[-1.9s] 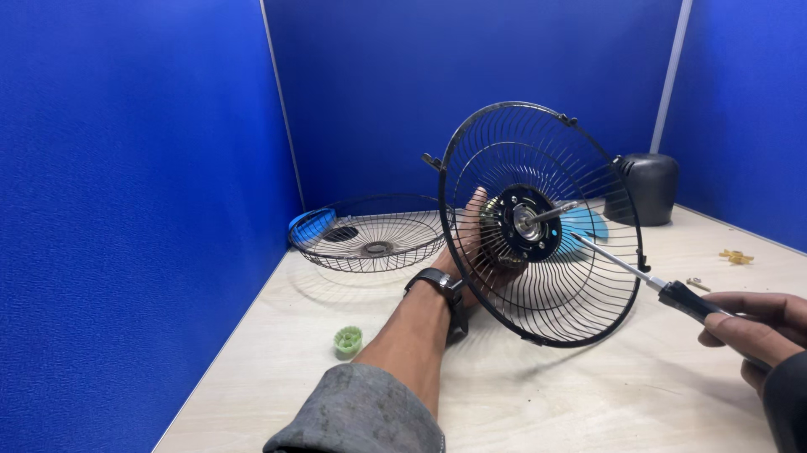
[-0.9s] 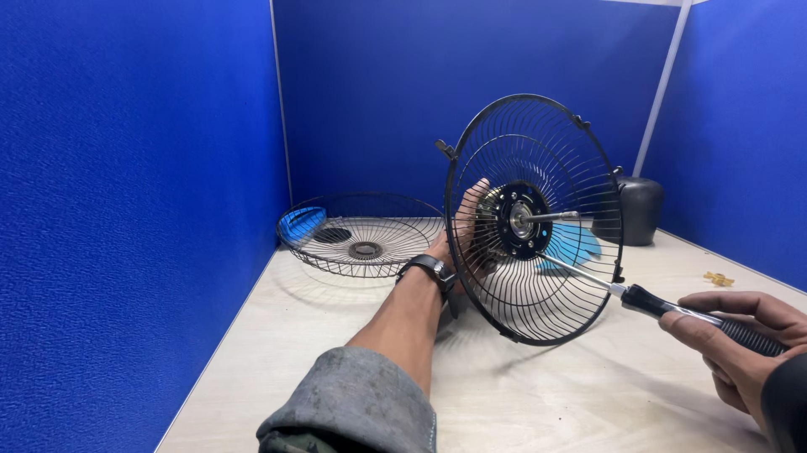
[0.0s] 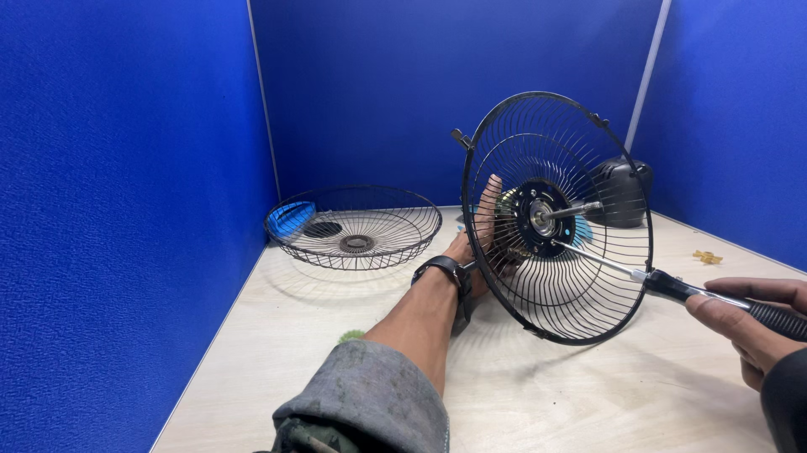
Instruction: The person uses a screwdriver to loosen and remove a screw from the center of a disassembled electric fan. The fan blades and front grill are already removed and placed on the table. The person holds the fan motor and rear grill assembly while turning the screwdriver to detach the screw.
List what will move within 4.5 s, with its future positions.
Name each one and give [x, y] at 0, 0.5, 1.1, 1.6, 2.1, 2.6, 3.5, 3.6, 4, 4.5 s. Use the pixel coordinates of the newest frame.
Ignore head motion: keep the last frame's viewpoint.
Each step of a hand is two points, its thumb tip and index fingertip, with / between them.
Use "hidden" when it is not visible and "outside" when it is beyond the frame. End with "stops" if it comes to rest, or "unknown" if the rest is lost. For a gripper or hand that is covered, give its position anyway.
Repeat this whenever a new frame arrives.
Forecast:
fan motor with black wire rear grill: [542, 218] [542, 217] [533, 215] [513, 219] [519, 218] [525, 219] [518, 210] [516, 206] [508, 191] [496, 186]
black-handled screwdriver: [671, 287] [676, 276] [663, 278] [650, 282] [663, 271] [660, 271] [663, 261] [662, 260] [636, 261] [609, 267]
left hand: [487, 188]/[506, 232] [471, 181]/[504, 220] [479, 176]/[515, 215] [464, 178]/[501, 223] [469, 181]/[502, 227] [474, 181]/[502, 232] [457, 186]/[487, 215] [457, 181]/[492, 201] [447, 171]/[487, 182] [441, 158]/[479, 163]
right hand: [693, 308]/[716, 301] [723, 273]/[754, 263] [701, 276]/[723, 280] [705, 271]/[724, 270] [755, 252]/[717, 263] [743, 265]/[741, 259] [710, 268]/[729, 247] [704, 269]/[722, 245] [673, 282]/[676, 265] [648, 292]/[648, 285]

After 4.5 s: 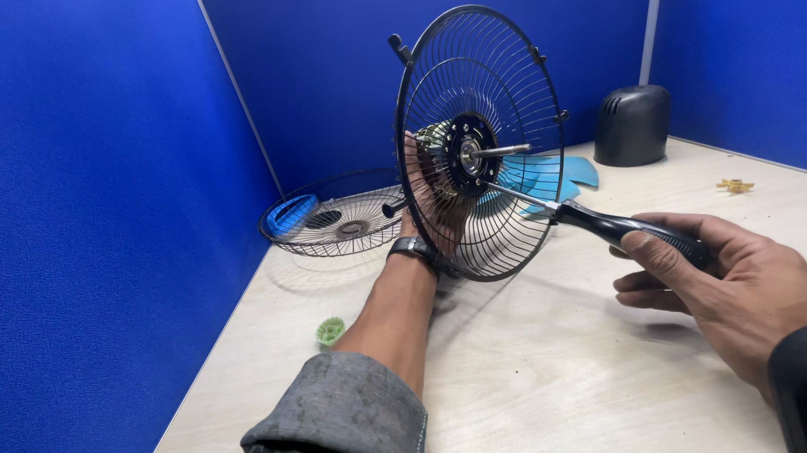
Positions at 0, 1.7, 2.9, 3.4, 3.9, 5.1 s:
fan motor with black wire rear grill: [472, 152] [469, 141] [486, 143] [487, 139] [494, 144] [499, 145]
black-handled screwdriver: [594, 223] [570, 231] [595, 239] [599, 228] [597, 238] [583, 252]
left hand: [408, 131]/[451, 130] [447, 186]/[441, 170] [429, 153]/[450, 147] [433, 151]/[460, 143] [410, 177]/[435, 169] [421, 145]/[457, 136]
right hand: [635, 245]/[641, 236] [610, 258]/[615, 261] [647, 257]/[637, 269] [640, 257]/[649, 255] [643, 265]/[644, 278] [627, 280]/[628, 293]

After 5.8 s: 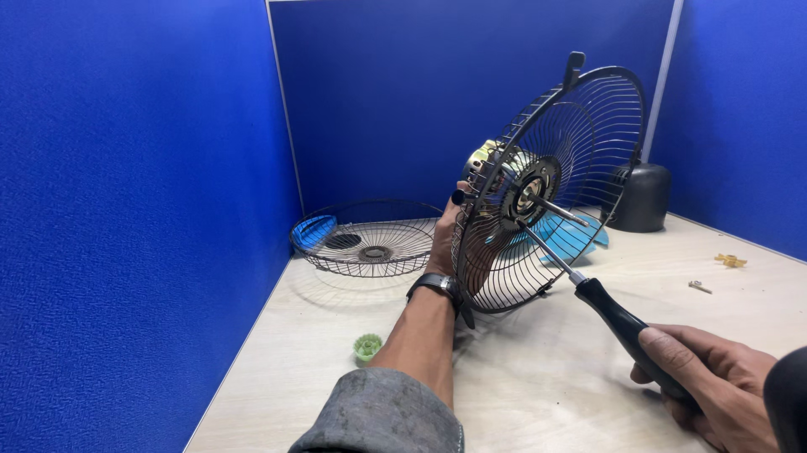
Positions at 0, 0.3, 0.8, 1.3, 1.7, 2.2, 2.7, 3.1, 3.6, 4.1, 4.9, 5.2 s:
black-handled screwdriver: [605, 306] [606, 307] [613, 294] [607, 300] [613, 296] [606, 294] [608, 294] stops
left hand: [462, 190]/[484, 187] [482, 212]/[489, 202] [459, 202]/[475, 196] [468, 189]/[487, 180] [471, 187]/[490, 182] [471, 211]/[480, 208] [456, 203]/[476, 197] [474, 214]/[483, 203] [492, 216]/[489, 209] [495, 227]/[489, 208] [463, 202]/[482, 195] [467, 197]/[482, 189]
right hand: [648, 335]/[639, 350] [649, 337]/[649, 368] [656, 321]/[657, 336] [643, 311]/[638, 325] [644, 319]/[647, 325] [612, 325]/[631, 315] [650, 291]/[634, 306] [648, 290]/[641, 306] [635, 299]/[639, 306] [640, 277]/[598, 302] [658, 295]/[634, 304] [635, 301]/[639, 303]

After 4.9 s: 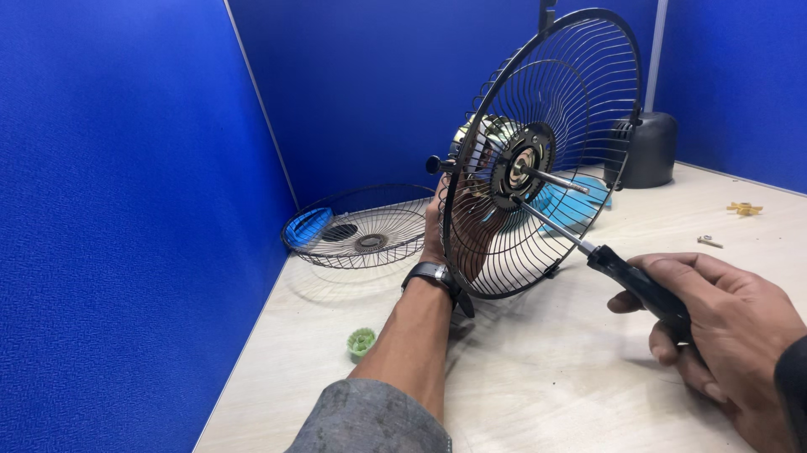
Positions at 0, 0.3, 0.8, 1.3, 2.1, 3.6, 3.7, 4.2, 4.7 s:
left hand: [450, 180]/[470, 171] [455, 175]/[469, 165] [456, 179]/[470, 169] [448, 179]/[465, 173] [448, 179]/[465, 170] [456, 178]/[471, 172] [453, 180]/[468, 173] [456, 171]/[472, 163] [446, 148]/[475, 145]
right hand: [660, 261]/[636, 272] [636, 270]/[641, 270] [647, 269]/[636, 274] [666, 253]/[625, 281] [641, 262]/[621, 285] [653, 270]/[629, 272] [645, 276]/[631, 274] [665, 253]/[631, 279] [629, 253]/[623, 301]

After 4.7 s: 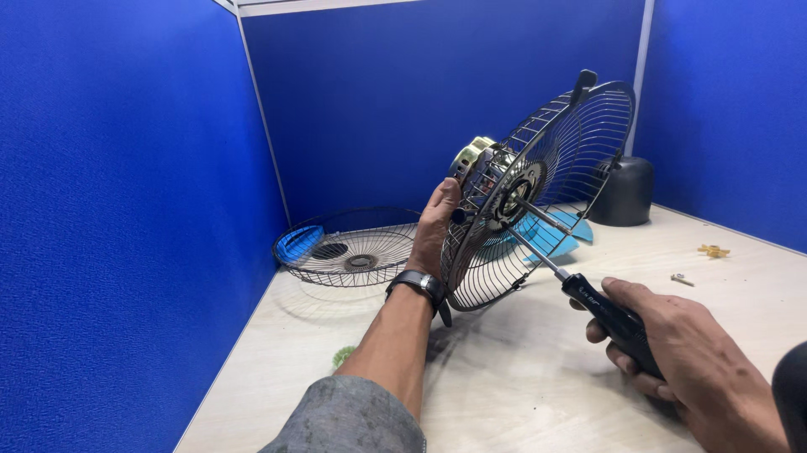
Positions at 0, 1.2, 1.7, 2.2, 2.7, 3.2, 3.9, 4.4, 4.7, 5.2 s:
fan motor with black wire rear grill: [518, 194] [480, 184] [512, 187] [491, 192] [478, 196] [473, 201] [476, 200] [483, 196] stops
black-handled screwdriver: [586, 296] [543, 273] [573, 277] [560, 281] [549, 283] [543, 291] [547, 294] [565, 282] [568, 281] [570, 287]
left hand: [447, 177]/[474, 177] [417, 184]/[435, 174] [445, 172]/[472, 171] [430, 199]/[445, 190] [420, 209]/[433, 201] [411, 209]/[436, 208] [416, 200]/[438, 210] [418, 201]/[439, 199] [424, 197]/[441, 195] [431, 197]/[445, 191]
right hand: [616, 288]/[609, 334] [557, 266]/[548, 306] [587, 275]/[583, 308] [572, 281]/[584, 318] [567, 291]/[573, 322] [559, 295]/[575, 331] [548, 289]/[553, 325] [575, 270]/[565, 305] [572, 267]/[576, 303] [574, 272]/[575, 304]

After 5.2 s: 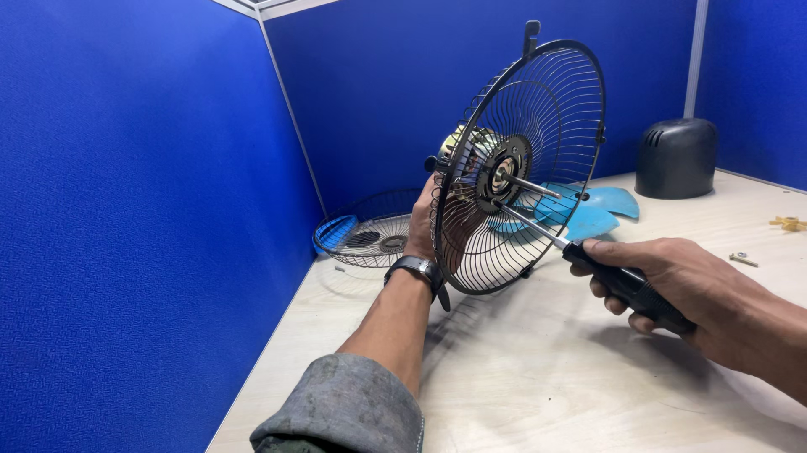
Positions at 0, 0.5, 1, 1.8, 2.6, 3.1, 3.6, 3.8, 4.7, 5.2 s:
left hand: [444, 178]/[459, 170] [450, 176]/[463, 169] [454, 169]/[473, 164] [442, 175]/[461, 171] [439, 179]/[454, 175] [443, 160]/[464, 156] [442, 150]/[468, 152] [443, 149]/[470, 152] [441, 147]/[468, 149] [436, 149]/[465, 151]
right hand: [596, 248]/[599, 281] [600, 248]/[594, 282] [614, 240]/[602, 286] [597, 240]/[590, 274] [588, 249]/[592, 275] [597, 235]/[587, 265] [591, 240]/[571, 274] [587, 245]/[573, 274] [587, 254]/[590, 291] [588, 250]/[585, 283]

